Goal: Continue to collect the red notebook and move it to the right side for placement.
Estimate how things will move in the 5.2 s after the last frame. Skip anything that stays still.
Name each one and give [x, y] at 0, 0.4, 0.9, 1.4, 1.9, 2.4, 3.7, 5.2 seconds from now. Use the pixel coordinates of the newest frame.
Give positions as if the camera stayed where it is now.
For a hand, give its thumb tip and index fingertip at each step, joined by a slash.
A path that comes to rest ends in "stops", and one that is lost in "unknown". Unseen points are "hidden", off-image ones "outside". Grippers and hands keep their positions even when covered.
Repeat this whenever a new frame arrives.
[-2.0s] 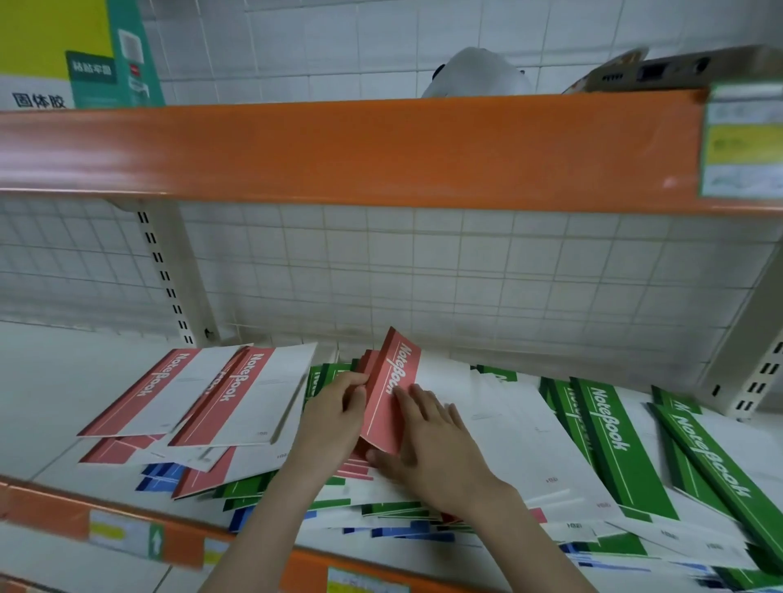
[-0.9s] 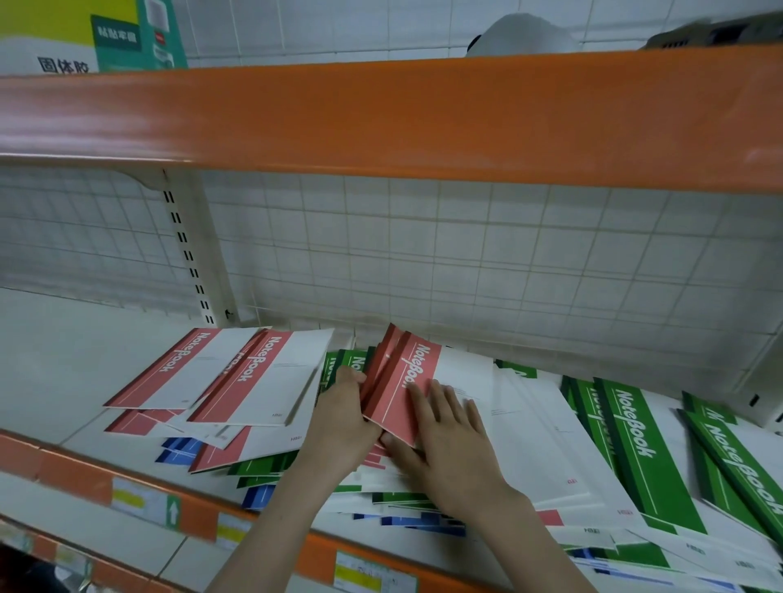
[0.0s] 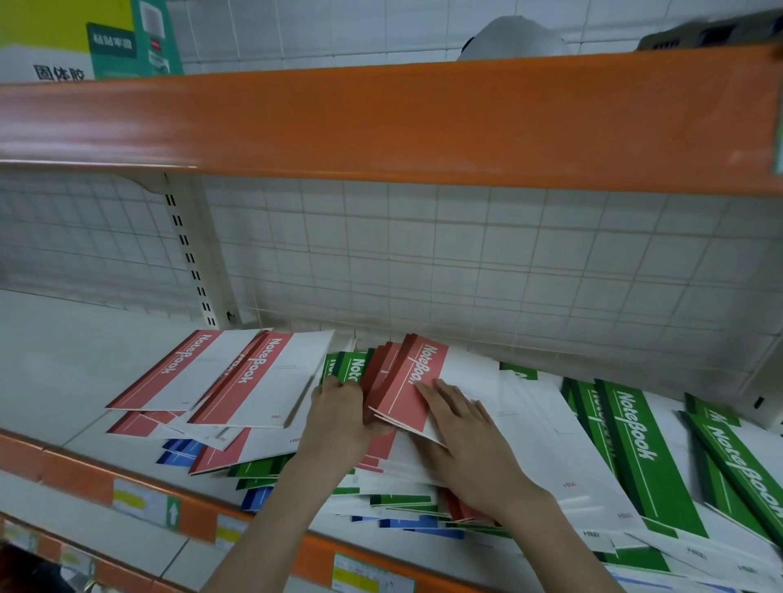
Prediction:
bunch of red and white notebooks: [440, 399] [432, 400] [435, 399] [428, 382] [423, 366] [440, 387] hidden hidden
left hand: [396, 420]/[368, 396] [381, 413]/[356, 400] [381, 379]/[384, 380] [391, 388]/[394, 362] [391, 357]/[385, 332] [401, 369]/[406, 363] outside unknown
right hand: [412, 427]/[419, 376] [400, 432]/[409, 377] [401, 429]/[408, 375] [450, 389]/[479, 366] [452, 362]/[456, 340] [479, 385]/[484, 410] unknown

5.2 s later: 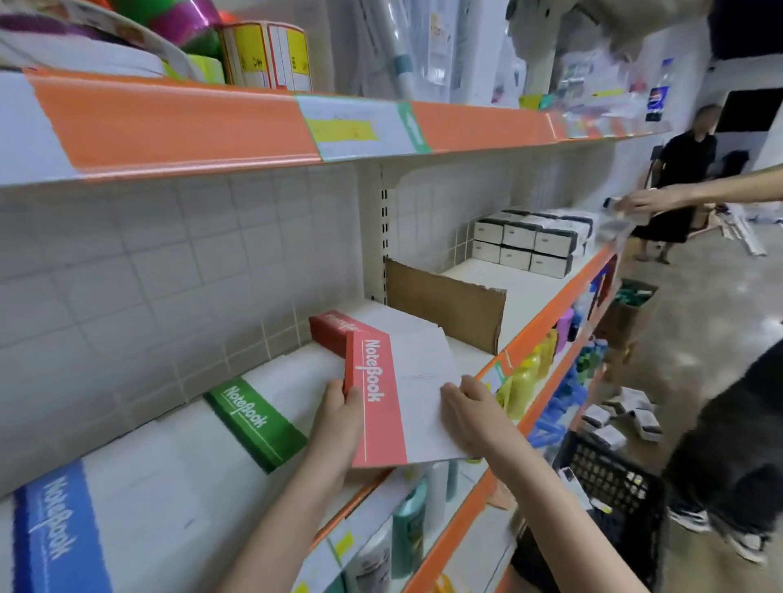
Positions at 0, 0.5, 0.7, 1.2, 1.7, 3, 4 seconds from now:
bunch of red and white notebooks: [406, 396] [422, 342] [415, 328] [389, 316] [384, 322] stops
left hand: [357, 378]/[366, 383] [371, 344]/[385, 347] [362, 337]/[380, 341] [348, 327]/[363, 335] [344, 328]/[353, 334] [342, 331]/[358, 348] [337, 333]/[333, 326]
right hand: [447, 383]/[455, 397] [439, 325]/[446, 336] [429, 311]/[448, 318] [397, 301]/[414, 307] [394, 306]/[404, 312] [386, 312]/[391, 309] [372, 312]/[362, 301]

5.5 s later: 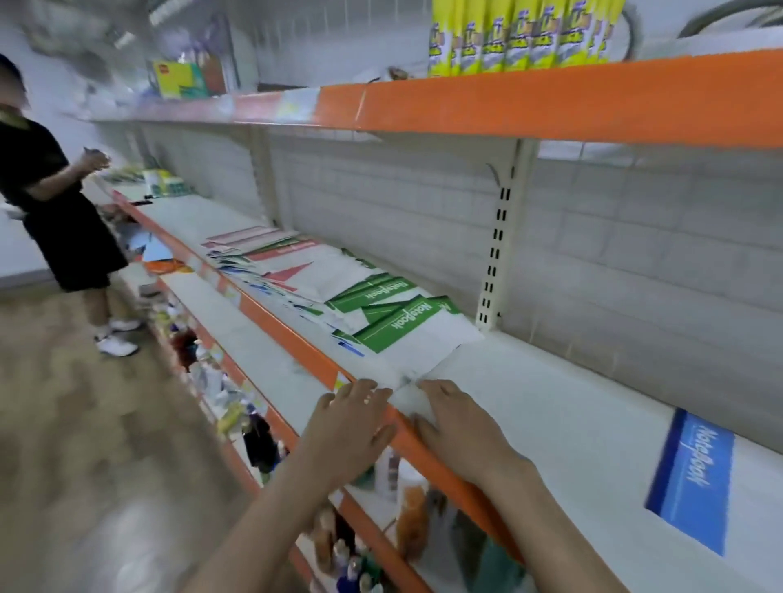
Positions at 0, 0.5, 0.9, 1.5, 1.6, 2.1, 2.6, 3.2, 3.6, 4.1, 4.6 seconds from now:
left hand: [398, 417]/[394, 378] [307, 383]/[302, 352] [269, 318]/[266, 297] [269, 277]/[269, 260] [271, 270]/[274, 255] [277, 251]/[282, 245] [288, 254]/[289, 244] [288, 248]/[293, 234] [295, 243]/[304, 236] [281, 254]/[286, 248] [286, 229]/[283, 226]
right hand: [412, 408]/[413, 371] [309, 374]/[314, 349] [276, 314]/[285, 291] [275, 285]/[284, 269] [281, 280]/[288, 265] [279, 254]/[292, 243] [285, 255]/[299, 250] [279, 253]/[298, 249] [280, 260]/[303, 244] [270, 252]/[291, 240] [246, 244]/[286, 232]

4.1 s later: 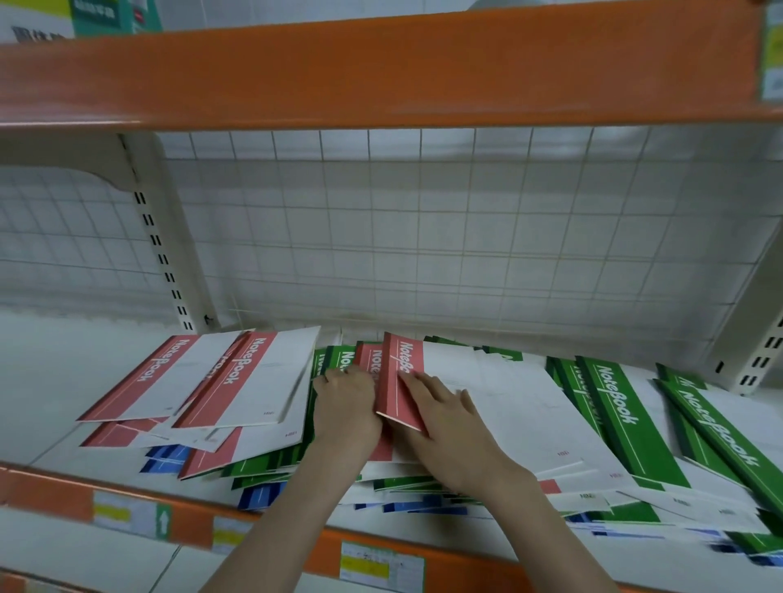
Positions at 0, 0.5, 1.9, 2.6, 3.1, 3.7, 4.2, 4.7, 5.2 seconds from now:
bunch of red and white notebooks: [438, 394] [438, 390] [507, 406] [508, 355] [521, 369] [515, 354] [654, 410] outside outside
left hand: [366, 396]/[357, 379] [390, 348]/[391, 347] [471, 387]/[442, 359] [476, 365]/[459, 315] [507, 358]/[482, 344] [497, 349]/[487, 344] [599, 360]/[608, 380] outside outside
right hand: [393, 412]/[399, 365] [383, 431]/[404, 356] [491, 446]/[481, 379] [547, 363]/[543, 343] [558, 362]/[547, 343] [548, 370]/[561, 390] [732, 425]/[742, 448] outside unknown

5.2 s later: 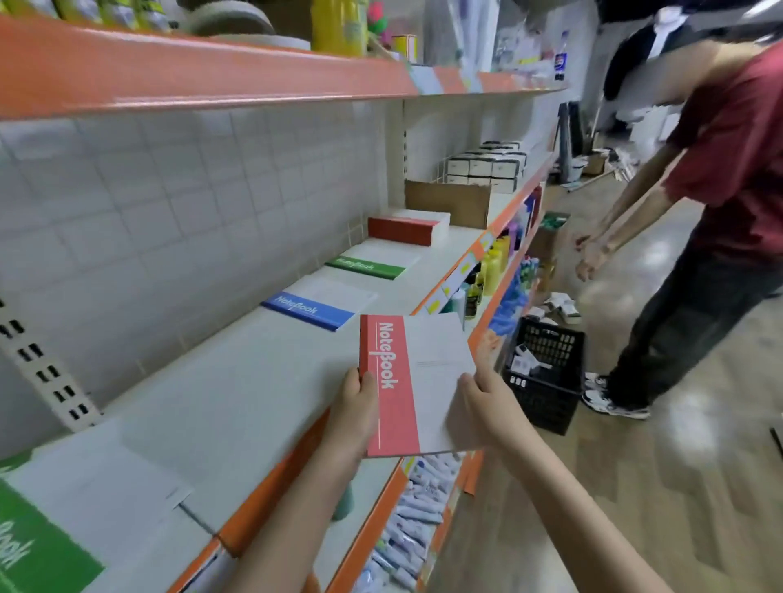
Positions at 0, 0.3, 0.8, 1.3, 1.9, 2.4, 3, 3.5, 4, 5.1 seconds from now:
bunch of red and white notebooks: [417, 384] [477, 351] [499, 286] [476, 233] [426, 211] [424, 202] [418, 211] [416, 215] [415, 216] [420, 210]
left hand: [368, 370]/[384, 379] [437, 331]/[438, 333] [468, 274]/[473, 278] [453, 223]/[457, 228] [404, 209]/[408, 213] [400, 207]/[410, 211] [399, 212]/[402, 220] [396, 218]/[396, 225] [395, 217]/[396, 227] [395, 216]/[407, 224]
right hand: [464, 373]/[458, 381] [514, 343]/[523, 356] [528, 279]/[536, 284] [501, 229]/[505, 231] [438, 205]/[447, 206] [429, 195]/[440, 199] [421, 202]/[422, 206] [421, 203]/[420, 207] [419, 206]/[419, 213] [410, 201]/[405, 200]

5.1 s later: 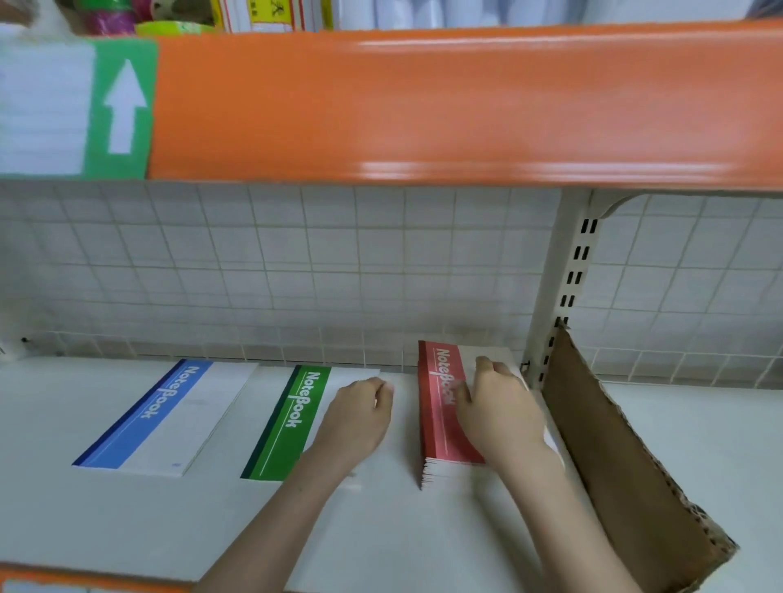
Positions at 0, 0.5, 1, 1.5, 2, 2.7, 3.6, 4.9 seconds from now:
left hand: [388, 378]/[379, 409] [205, 419]/[211, 414] outside outside outside outside outside outside
right hand: [463, 371]/[478, 361] [271, 403]/[286, 388] [10, 484]/[43, 447] outside outside outside outside outside

